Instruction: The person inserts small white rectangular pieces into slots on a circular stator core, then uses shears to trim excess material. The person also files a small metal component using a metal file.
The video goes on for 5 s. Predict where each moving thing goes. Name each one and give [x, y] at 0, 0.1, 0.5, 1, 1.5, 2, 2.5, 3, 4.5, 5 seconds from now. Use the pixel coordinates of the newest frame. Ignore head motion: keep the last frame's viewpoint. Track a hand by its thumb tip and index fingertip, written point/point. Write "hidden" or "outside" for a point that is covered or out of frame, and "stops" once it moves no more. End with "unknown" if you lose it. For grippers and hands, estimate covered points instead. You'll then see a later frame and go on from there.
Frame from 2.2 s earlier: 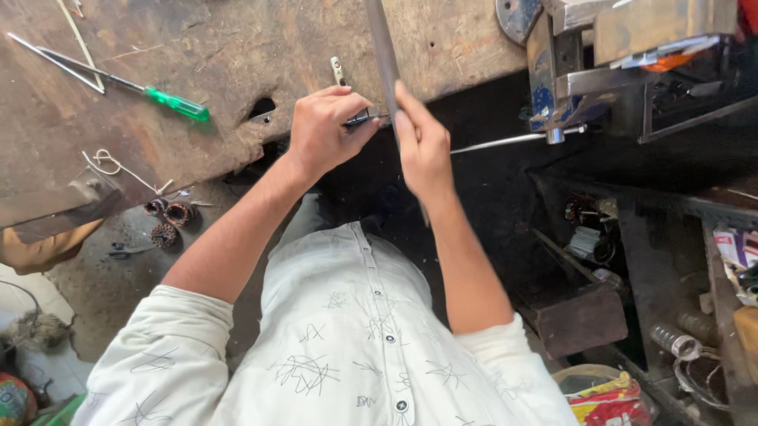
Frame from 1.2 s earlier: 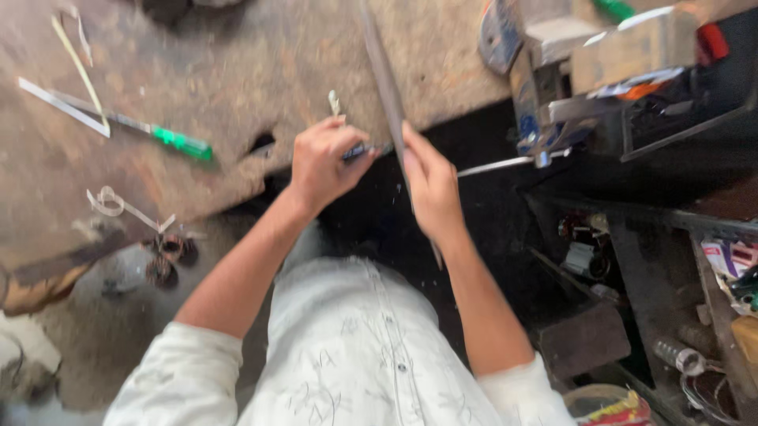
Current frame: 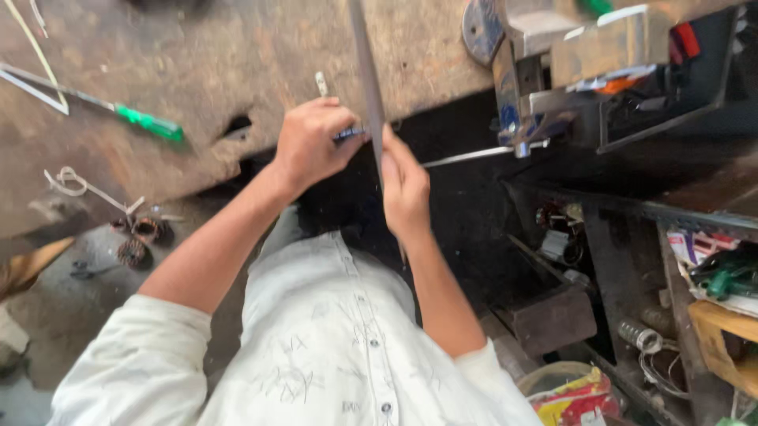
long metal file: [375, 118] [378, 84] [377, 99] [388, 80] [387, 102] [392, 184] [398, 141] [391, 219] [378, 212] [390, 217]
round slotted stator core with shaft: [347, 134] [349, 128] [337, 131] [344, 120] [347, 136] [336, 132] [338, 133] [360, 119] [339, 113] [333, 121]
left hand: [373, 127]/[359, 120] [370, 133]/[355, 125] [362, 140]/[350, 131] [359, 139]/[343, 130] [365, 144]/[343, 136] [361, 142]/[343, 136] [365, 136]/[349, 125] [366, 128]/[368, 115] [351, 75]/[334, 64] [356, 136]/[342, 130]
right hand: [389, 162]/[385, 137] [387, 116]/[385, 92] [380, 128]/[375, 104] [382, 109]/[380, 83] [387, 135]/[387, 113] [399, 209]/[396, 185] [398, 119]/[399, 91] [416, 200]/[410, 179] [388, 187]/[385, 160] [402, 240]/[406, 208]

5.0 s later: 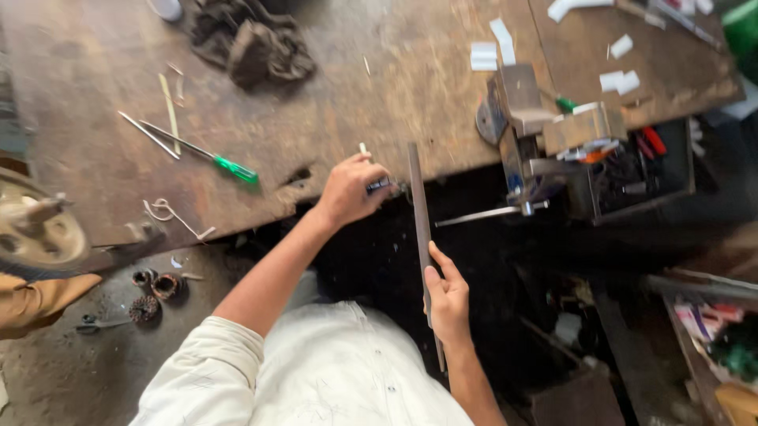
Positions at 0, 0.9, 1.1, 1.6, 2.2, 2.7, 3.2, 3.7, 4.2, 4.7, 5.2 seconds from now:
long metal file: [425, 254] [416, 173] [414, 269] [418, 281] [403, 197] [441, 166] [441, 166] [435, 152] [455, 239] [456, 242] [452, 204]
round slotted stator core with shaft: [378, 185] [377, 183] [379, 186] [380, 210] [368, 202] [386, 232] [388, 214] [396, 197] [393, 205] [391, 200] [397, 199]
left hand: [394, 198]/[384, 192] [394, 184]/[384, 177] [390, 195]/[383, 186] [389, 208]/[380, 199] [386, 205]/[371, 197] [369, 203]/[384, 205] [376, 240]/[372, 232] [397, 207]/[397, 196] [404, 203]/[393, 199] [400, 204]/[395, 200] [395, 212]/[400, 196]
right hand: [430, 287]/[432, 261] [417, 187]/[417, 172] [418, 292]/[416, 271] [417, 297]/[416, 275] [405, 223]/[406, 207] [400, 247]/[402, 226] [390, 230]/[390, 246] [437, 228]/[453, 208] [445, 282]/[447, 253] [435, 293]/[436, 261] [437, 263]/[436, 237]

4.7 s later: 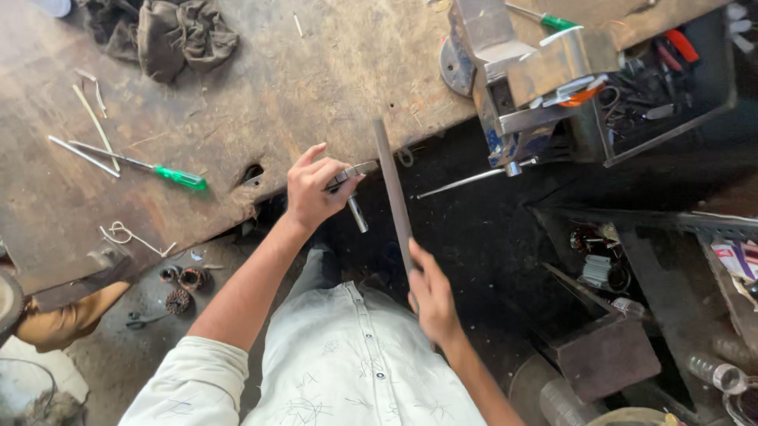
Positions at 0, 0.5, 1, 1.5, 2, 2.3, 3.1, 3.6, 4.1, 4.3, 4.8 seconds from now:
long metal file: [403, 227] [401, 177] [389, 181] [392, 183] [377, 162] [372, 138] [368, 145] [369, 153] [364, 216] [364, 147] [371, 133]
round slotted stator core with shaft: [345, 178] [351, 176] [345, 179] [346, 185] [345, 181] [343, 162] [347, 184] [348, 200] [342, 185] stops
left hand: [357, 180]/[349, 177] [351, 190]/[353, 171] [359, 179]/[348, 177] [353, 176]/[350, 157] [360, 178]/[349, 177] [359, 173]/[347, 167] [354, 186]/[355, 166] [352, 186]/[353, 168] [356, 179]/[345, 176] [353, 181]/[344, 174] [356, 181]/[341, 181]
right hand: [407, 272]/[405, 237] [410, 236]/[408, 207] [401, 234]/[396, 206] [405, 222]/[402, 197] [388, 198]/[388, 171] [380, 184]/[382, 158] [372, 180]/[386, 136] [384, 175]/[386, 134] [381, 230]/[377, 201] [375, 162]/[372, 138] [376, 156]/[375, 133]

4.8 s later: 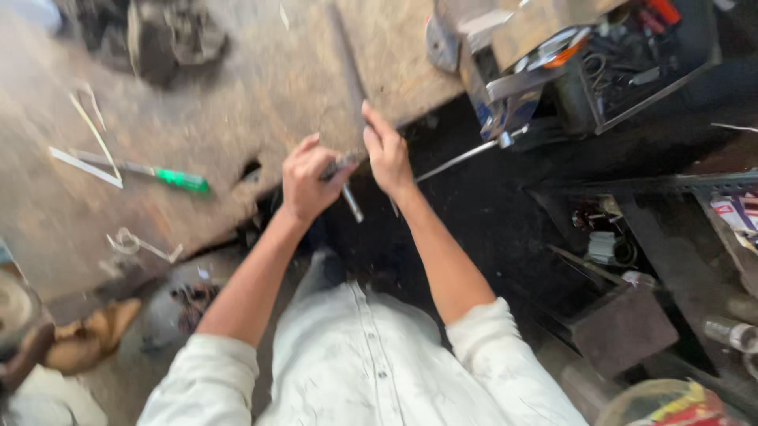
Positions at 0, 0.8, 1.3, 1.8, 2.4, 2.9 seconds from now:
long metal file: [360, 106] [388, 244] [386, 238] [387, 236] [362, 114] [365, 123]
left hand: [350, 160]/[335, 160] [345, 155]/[333, 152] [347, 168]/[339, 162] [350, 154]/[337, 145] [344, 164]/[336, 162] [350, 163]/[338, 161]
right hand: [367, 136]/[365, 112] [387, 217]/[381, 190] [388, 244]/[381, 219] [392, 238]/[387, 210] [373, 161]/[371, 139] [375, 164]/[373, 142]

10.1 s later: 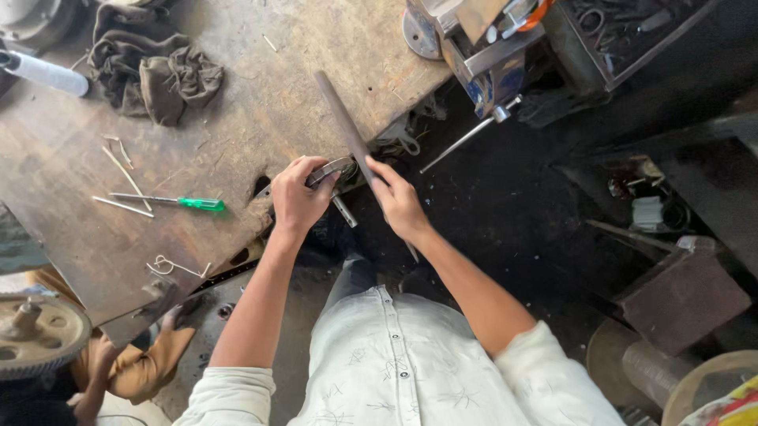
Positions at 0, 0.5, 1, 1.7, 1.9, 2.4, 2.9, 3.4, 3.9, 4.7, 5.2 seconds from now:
long metal file: [364, 162] [354, 139] [343, 122] [336, 147] [360, 216] [352, 140] [355, 159] [337, 173] [347, 148] [378, 178] [378, 178]
round slotted stator core with shaft: [328, 173] [334, 168] [325, 172] [322, 166] [325, 169] [333, 161] [343, 180] [335, 173] [337, 173] [260, 268] outside
dark brown cloth rag: [154, 71] [154, 71] [154, 71] [154, 71] [154, 71] [154, 71] [154, 71] [154, 71] [154, 71] [154, 71] [177, 143]
left hand: [341, 163]/[335, 155] [344, 166]/[334, 161] [337, 167]/[324, 164] [337, 161]/[323, 157] [338, 162]/[326, 159] [348, 164]/[334, 159] [356, 167]/[343, 165] [349, 163]/[338, 160] [348, 169]/[334, 170] [244, 269]/[243, 272] outside
right hand: [385, 186]/[378, 166] [375, 164]/[369, 142] [356, 137]/[352, 116] [362, 176]/[356, 152] [387, 234]/[379, 205] [379, 174]/[371, 151] [383, 185]/[375, 166] [379, 208]/[373, 183] [400, 165]/[408, 129] [162, 70]/[124, 33] [284, 90]/[275, 89]

